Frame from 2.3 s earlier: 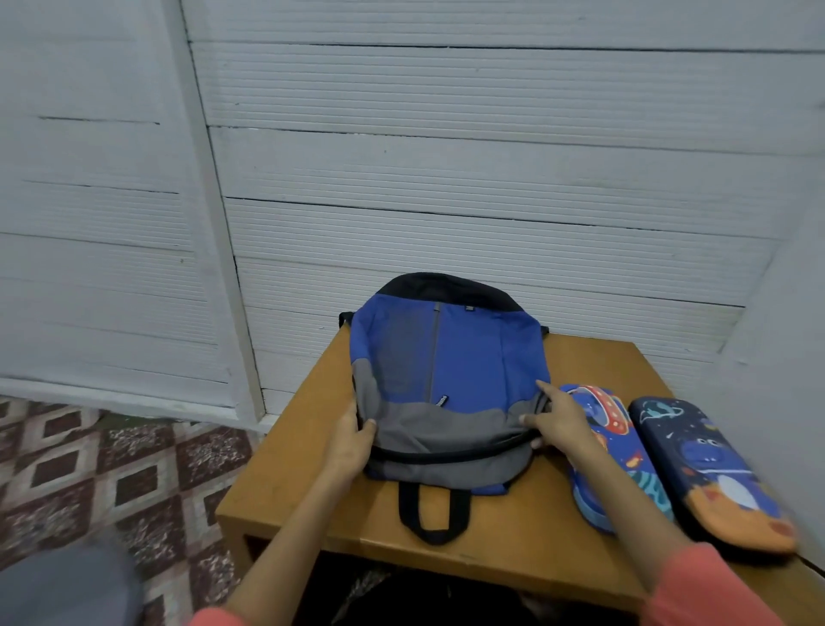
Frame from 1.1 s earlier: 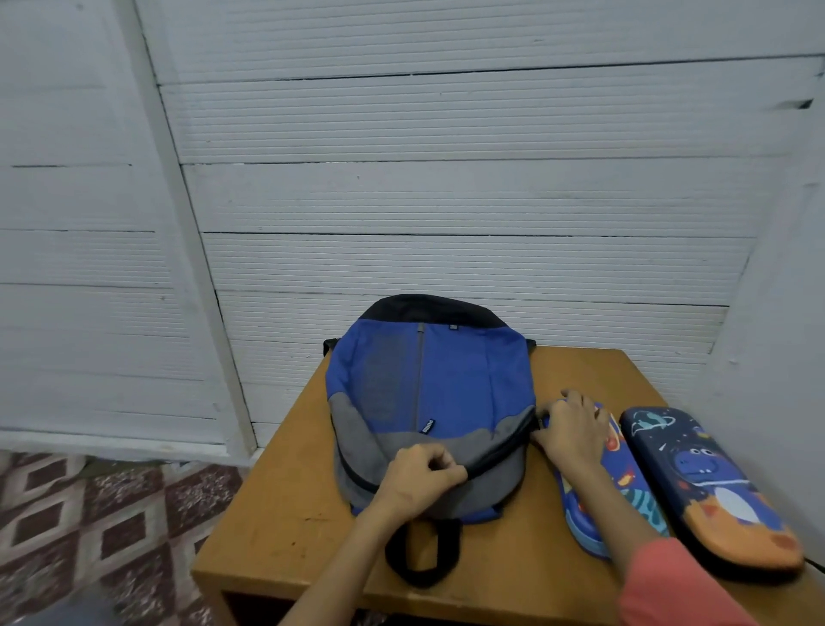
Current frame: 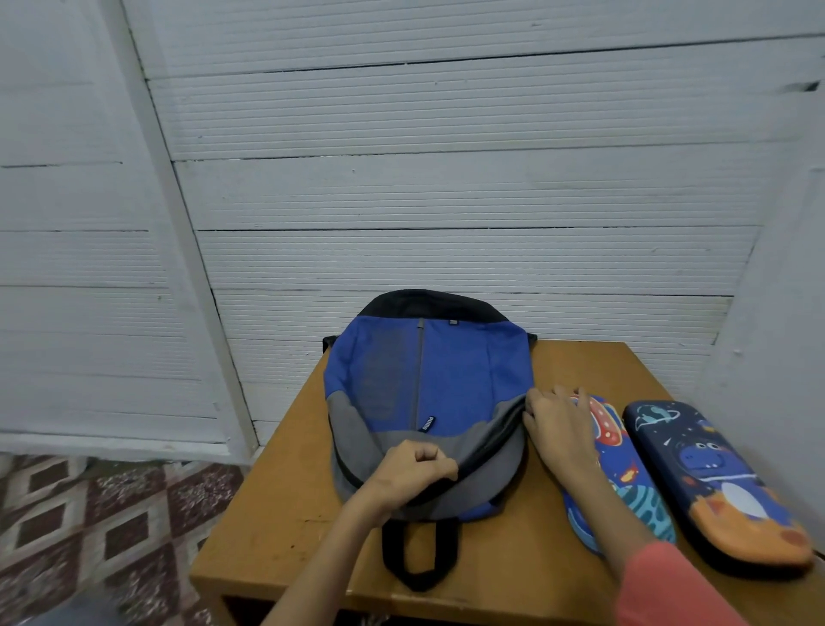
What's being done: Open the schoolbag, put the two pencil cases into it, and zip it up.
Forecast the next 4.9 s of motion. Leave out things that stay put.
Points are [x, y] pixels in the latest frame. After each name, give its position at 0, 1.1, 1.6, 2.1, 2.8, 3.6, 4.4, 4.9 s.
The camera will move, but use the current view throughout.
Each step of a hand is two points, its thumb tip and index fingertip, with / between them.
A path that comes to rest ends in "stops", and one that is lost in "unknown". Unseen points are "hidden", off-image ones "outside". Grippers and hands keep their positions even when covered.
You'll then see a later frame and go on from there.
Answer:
left hand: [459, 468]/[445, 482] [520, 417]/[492, 436] [493, 415]/[483, 432] [493, 414]/[484, 430] [523, 467]/[508, 438] [510, 455]/[496, 453] [502, 479]/[500, 489] [459, 514]/[447, 525]
right hand: [530, 404]/[530, 406] [539, 417]/[533, 408] [526, 431]/[538, 424] [521, 459]/[549, 436] [512, 453]/[527, 444] [525, 456]/[499, 439] [518, 466]/[518, 458] [523, 458]/[522, 455]

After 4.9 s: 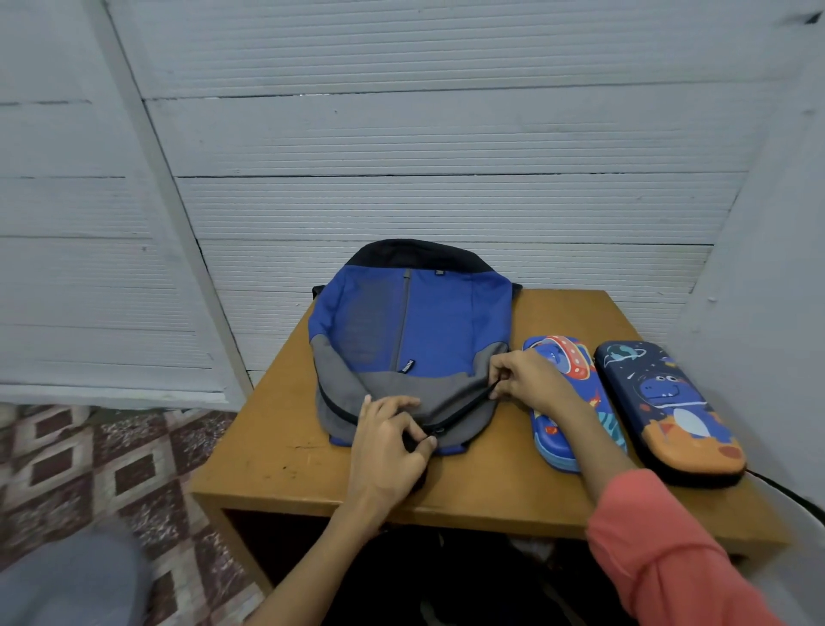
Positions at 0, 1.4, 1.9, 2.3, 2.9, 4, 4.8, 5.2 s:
left hand: [435, 438]/[423, 447] [398, 444]/[385, 450] [336, 427]/[324, 435] [334, 421]/[331, 415] [343, 422]/[342, 415] [332, 410]/[336, 401] [301, 374]/[310, 364] [295, 361]/[304, 354]
right hand: [498, 393]/[496, 389] [432, 444]/[429, 434] [432, 443]/[430, 436] [431, 443]/[431, 435] [355, 429]/[367, 410] [362, 426]/[374, 427] stops

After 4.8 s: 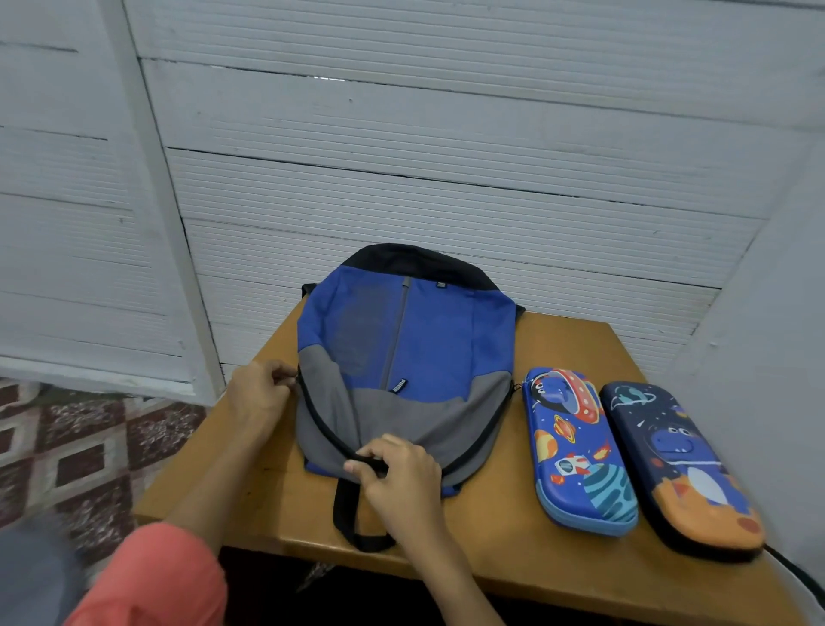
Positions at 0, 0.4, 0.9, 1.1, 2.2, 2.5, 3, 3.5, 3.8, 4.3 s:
blue and gray backpack: [406, 361] [404, 362] [404, 362] [406, 364] [407, 382] [407, 395] stops
left hand: [282, 382]/[293, 371] [276, 366]/[287, 359] [286, 367]/[288, 355] [302, 363]/[309, 347] [343, 472]/[366, 443] [341, 489]/[358, 458] [330, 446]/[325, 441] [376, 338]/[352, 273] [381, 356]/[373, 321] [381, 362]/[376, 345]
right hand: [344, 457]/[357, 458] [343, 458]/[356, 459] [341, 461]/[356, 462] [344, 458]/[359, 459] [367, 528]/[376, 514] [387, 520]/[385, 463] [470, 427]/[468, 430] [444, 332]/[470, 267] [432, 370]/[449, 329] [430, 383]/[439, 354]

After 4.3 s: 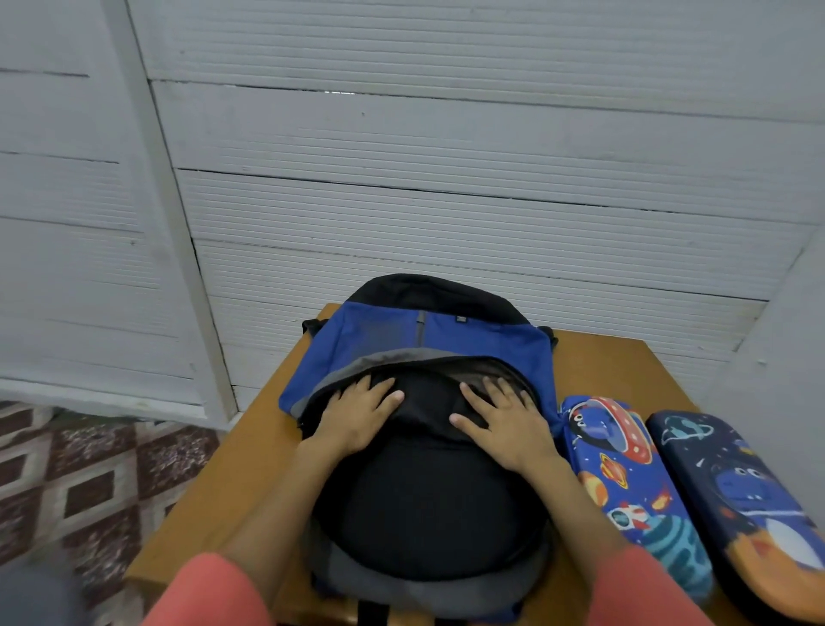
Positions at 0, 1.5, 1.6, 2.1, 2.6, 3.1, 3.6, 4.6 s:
bright blue rocket pencil case: [629, 488] [629, 488] [629, 488] [640, 491] [636, 490] [654, 508] [580, 539] [466, 411]
left hand: [400, 393]/[394, 371] [422, 429]/[418, 396] [423, 431]/[418, 397] [425, 433]/[419, 399] [430, 431]/[431, 395] [429, 389]/[418, 389] [442, 333]/[424, 350] [432, 334]/[416, 353]
right hand: [454, 415]/[462, 380] [562, 521]/[591, 446] [561, 529]/[590, 446] [580, 542]/[613, 450] [577, 545]/[612, 475] [618, 558]/[635, 503] [560, 622]/[567, 539] [428, 447]/[447, 383]

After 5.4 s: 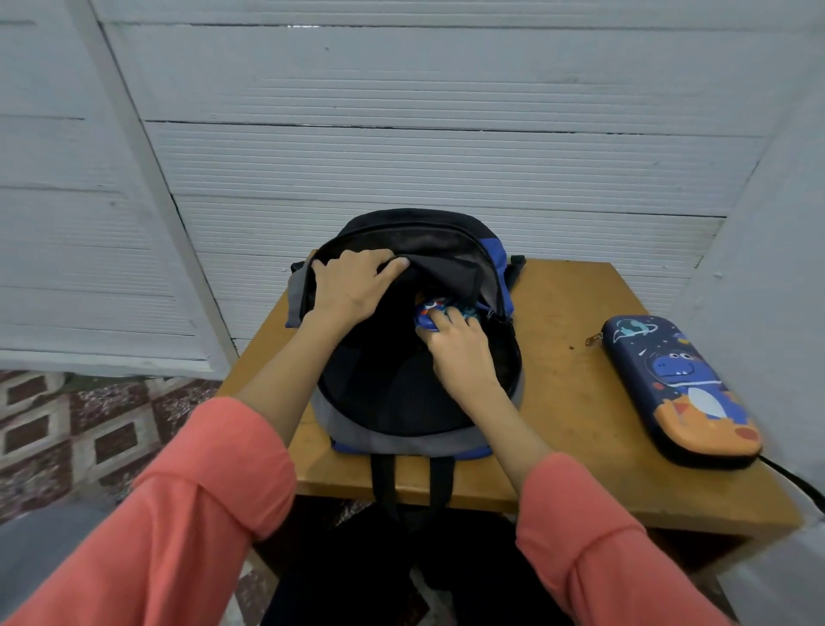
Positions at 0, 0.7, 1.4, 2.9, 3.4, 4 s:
navy and orange dinosaur pencil case: [681, 386] [681, 386] [665, 382] [399, 364] [406, 368] [380, 345]
left hand: [404, 252]/[394, 271] [402, 261]/[394, 275] [405, 272]/[396, 278] [402, 270]/[396, 274] stops
right hand: [444, 353]/[432, 344] [586, 366]/[611, 325] [629, 423]/[660, 349] [372, 415]/[384, 339] [422, 442]/[420, 355] [374, 377]/[414, 320]

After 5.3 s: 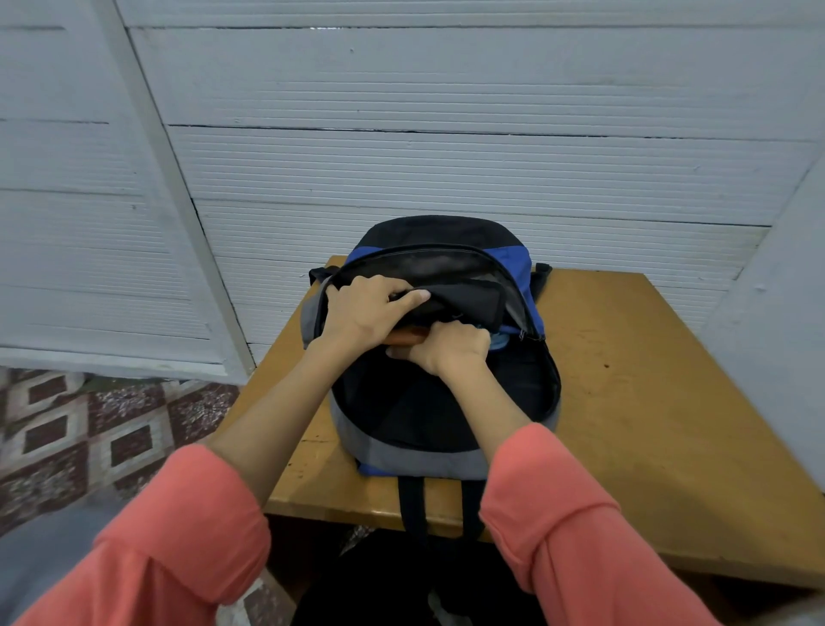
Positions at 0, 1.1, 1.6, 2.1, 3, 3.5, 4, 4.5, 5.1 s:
blue and gray backpack: [437, 341] [439, 342] [446, 343] [440, 350] [474, 351] [499, 362] stops
left hand: [425, 285]/[418, 296] [432, 318]/[437, 298] [428, 363]/[433, 361] [443, 465]/[444, 448] [381, 379]/[376, 352] [357, 374]/[352, 351] [363, 372]/[369, 360] [373, 372]/[378, 361] [373, 383]/[378, 381]
right hand: [390, 347]/[435, 337] [434, 413]/[435, 387] [459, 439]/[442, 428] [447, 464]/[460, 415] [483, 471]/[497, 456] [531, 465]/[530, 465] [429, 332]/[429, 344] [377, 349]/[405, 343] [378, 352]/[398, 340]

